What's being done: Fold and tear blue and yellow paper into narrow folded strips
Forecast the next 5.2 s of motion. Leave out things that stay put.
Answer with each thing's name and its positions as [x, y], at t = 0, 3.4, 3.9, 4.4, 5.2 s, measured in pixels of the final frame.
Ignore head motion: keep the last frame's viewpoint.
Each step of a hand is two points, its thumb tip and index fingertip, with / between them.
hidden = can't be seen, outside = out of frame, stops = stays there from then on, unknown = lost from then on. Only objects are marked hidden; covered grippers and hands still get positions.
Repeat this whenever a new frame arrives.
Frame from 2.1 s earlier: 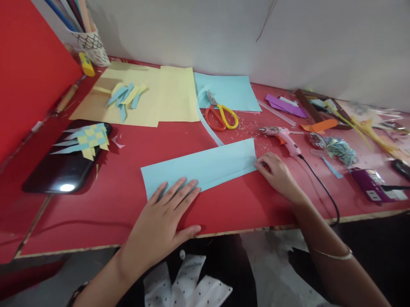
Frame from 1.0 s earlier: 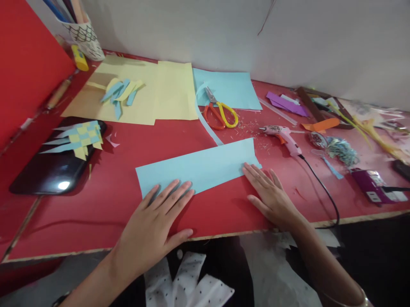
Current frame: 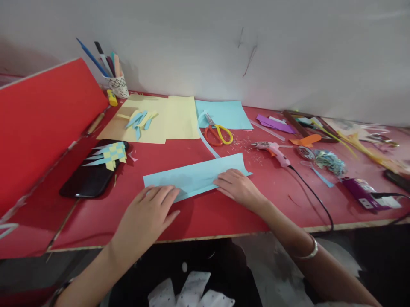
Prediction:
long light blue paper sheet: [195, 177] [184, 176] [185, 178] [189, 169] [196, 170]
left hand: [176, 205]/[178, 192] [182, 175]/[169, 185] [188, 178]/[180, 185] [185, 178]/[186, 182] [188, 165]/[184, 173]

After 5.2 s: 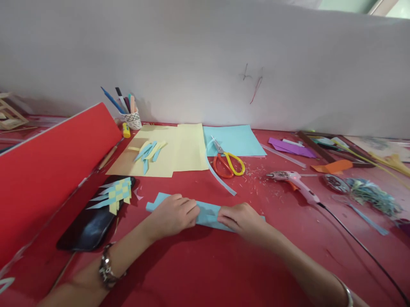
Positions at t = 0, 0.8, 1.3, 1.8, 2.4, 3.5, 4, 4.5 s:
long light blue paper sheet: [204, 213] [202, 209] [204, 208] [202, 203] stops
left hand: [194, 210]/[190, 218] [201, 219]/[199, 209] [198, 219]/[197, 227] [192, 213]/[191, 218] [171, 214]/[170, 220] [158, 216]/[160, 218] [155, 215]/[159, 218] [157, 222]/[174, 216]
right hand: [215, 216]/[224, 226] [222, 221]/[226, 231] [219, 221]/[219, 225] [219, 215]/[223, 220] [241, 213]/[245, 223] unknown

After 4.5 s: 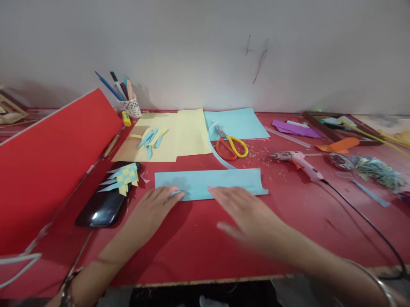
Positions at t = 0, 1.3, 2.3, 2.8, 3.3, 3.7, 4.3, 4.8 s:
long light blue paper sheet: [209, 183] [212, 190] [222, 224] [234, 238] [237, 237] [232, 235] [217, 215] [214, 228]
left hand: [166, 201]/[181, 196] [156, 222]/[159, 213] [201, 156]/[192, 138] [203, 167]/[201, 170] [199, 164]/[197, 172] [201, 170]/[185, 177] [186, 162]/[177, 170] [187, 162]/[182, 170]
right hand: [214, 241]/[207, 208] [262, 203]/[251, 196] [223, 168]/[225, 168] [212, 181]/[213, 180] [211, 182]/[208, 181] [216, 190]/[219, 195] [252, 214]/[258, 221] [288, 208]/[292, 217]

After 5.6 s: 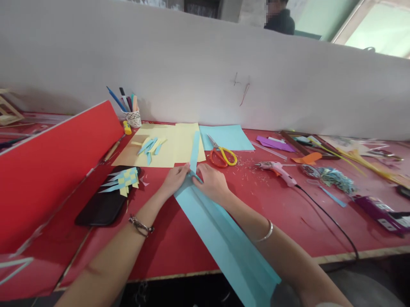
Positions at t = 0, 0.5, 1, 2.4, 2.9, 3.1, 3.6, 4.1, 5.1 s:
long light blue paper sheet: [221, 236] [218, 239] [219, 240] [212, 245] [217, 244] [217, 243] [220, 243] [218, 241] [216, 236]
left hand: [191, 163]/[189, 177] [198, 174]/[191, 182] [197, 172]/[197, 179] [197, 170]/[194, 180] [193, 167]/[188, 177] [194, 170]/[190, 179] [196, 170]/[189, 179] [190, 166]/[185, 176] [189, 166]/[184, 176]
right hand: [194, 177]/[197, 176] [197, 172]/[198, 173] [196, 173]/[204, 179] [197, 170]/[202, 180] [198, 170]/[202, 179] [196, 168]/[200, 180] [197, 175]/[205, 182] [197, 174]/[199, 183] [195, 178]/[204, 185]

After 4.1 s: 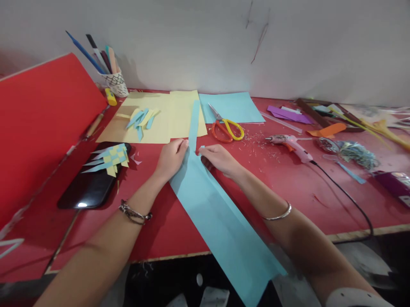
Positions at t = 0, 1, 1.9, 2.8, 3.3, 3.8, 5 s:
long light blue paper sheet: [222, 222] [220, 217] [219, 217] [215, 207] [214, 202] [227, 201] [230, 186]
curled light blue paper strip: hidden hidden hidden [206, 142] [200, 146] [218, 144] [228, 146]
left hand: [187, 141]/[182, 153] [187, 141]/[180, 153] [182, 140]/[176, 151] [177, 136]/[171, 149] [173, 133]/[167, 146] [184, 133]/[187, 141] [188, 136]/[183, 151]
right hand: [196, 150]/[200, 160] [194, 155]/[205, 163] [187, 163]/[207, 164] [189, 159]/[207, 168] [194, 154]/[201, 170] [213, 154]/[223, 165] [222, 155]/[235, 165]

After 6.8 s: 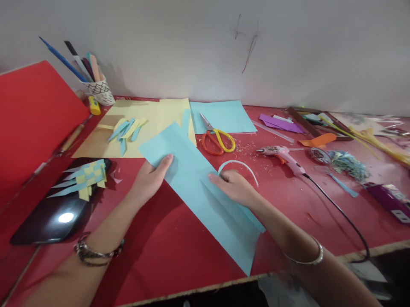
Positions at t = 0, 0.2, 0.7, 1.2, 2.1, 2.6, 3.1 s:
long light blue paper sheet: [205, 189] [206, 189] [196, 175] [190, 169] [181, 162] [177, 160] [170, 156]
curled light blue paper strip: [237, 162] [228, 157] [240, 155] [230, 151] [237, 156] [232, 145] [242, 154]
left hand: [172, 156]/[174, 160] [179, 160]/[179, 171] [173, 156]/[174, 159] [169, 153]/[170, 165] [161, 150]/[165, 157] [156, 147]/[159, 152] [151, 145]/[152, 152]
right hand: [209, 175]/[229, 183] [213, 170]/[229, 181] [220, 161]/[225, 178] [217, 167]/[231, 177] [216, 169]/[232, 179] [223, 164]/[231, 175] [217, 167]/[232, 179]

